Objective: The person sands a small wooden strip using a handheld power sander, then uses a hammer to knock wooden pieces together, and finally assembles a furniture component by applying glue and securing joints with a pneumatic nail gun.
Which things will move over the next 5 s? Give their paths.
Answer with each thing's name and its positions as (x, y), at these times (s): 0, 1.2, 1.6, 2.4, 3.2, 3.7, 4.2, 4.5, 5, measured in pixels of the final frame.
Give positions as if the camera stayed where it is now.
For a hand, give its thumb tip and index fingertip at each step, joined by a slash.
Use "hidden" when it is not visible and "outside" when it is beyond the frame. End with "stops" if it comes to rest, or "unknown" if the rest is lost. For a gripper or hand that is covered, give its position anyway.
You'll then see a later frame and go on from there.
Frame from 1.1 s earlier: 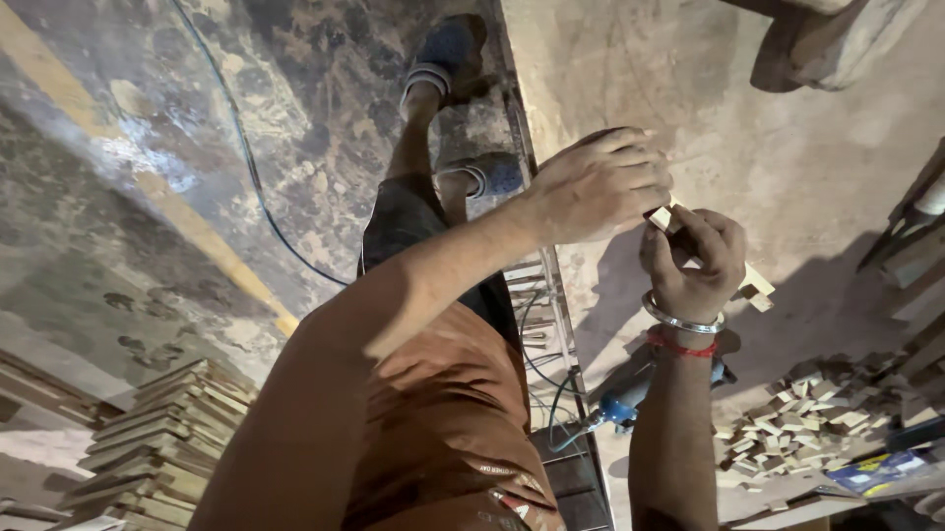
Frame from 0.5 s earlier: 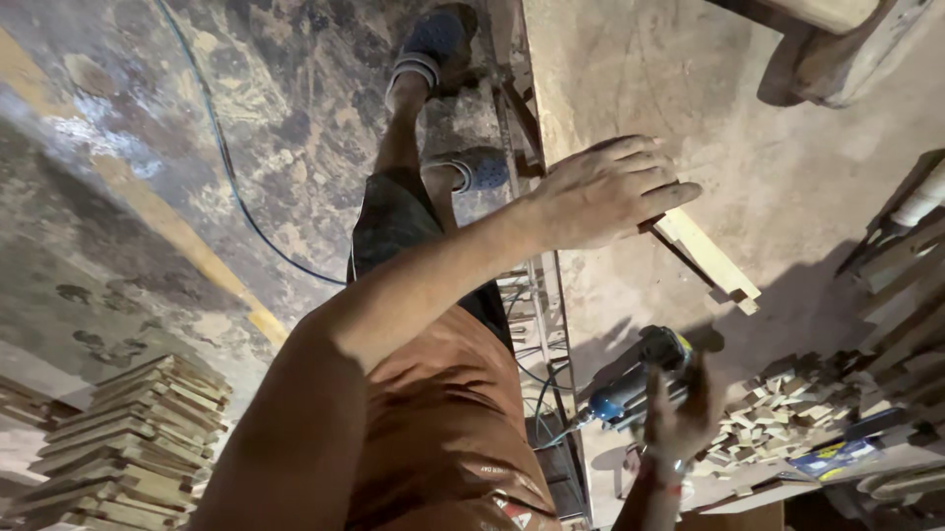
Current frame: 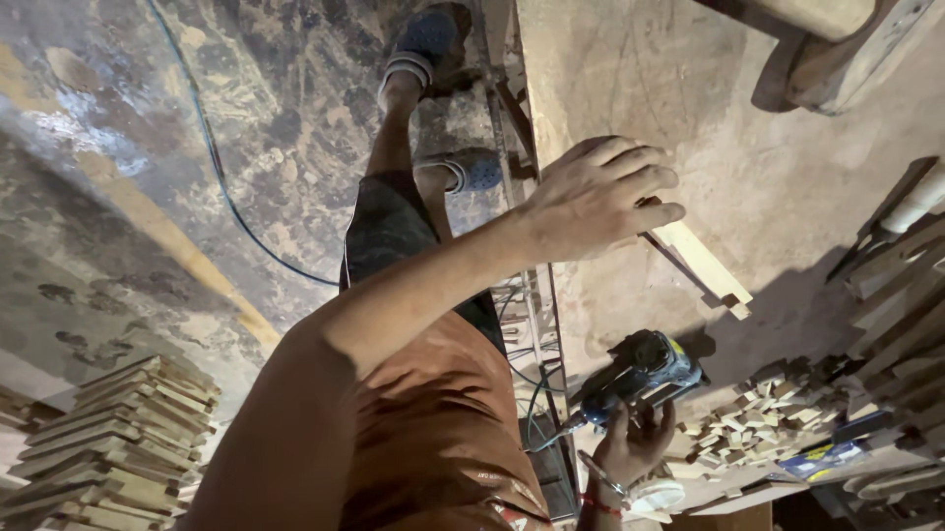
blue pneumatic nail gun: (644, 378) (731, 391) (729, 338) (716, 320) (737, 331) (725, 399) (739, 360) (737, 343) (761, 358)
pale notched wooden strip: (694, 257) (690, 251) (680, 230) (682, 233) (684, 228) (709, 267) (714, 266) (711, 259) (717, 257)
left hand: (649, 199)/(682, 205) (640, 205)/(650, 211) (645, 206)/(652, 210) (643, 209)/(654, 215) (648, 205)/(657, 208) (662, 229)/(657, 233) (661, 232)/(664, 232) (661, 226)/(667, 230) (664, 222)/(670, 221)
right hand: (620, 404)/(668, 399) (675, 419)/(672, 416) (679, 378)/(677, 377) (668, 370)/(669, 368) (679, 373)/(687, 339) (654, 412)/(645, 405) (650, 376)/(647, 370) (654, 372)/(661, 350) (673, 385)/(679, 364)

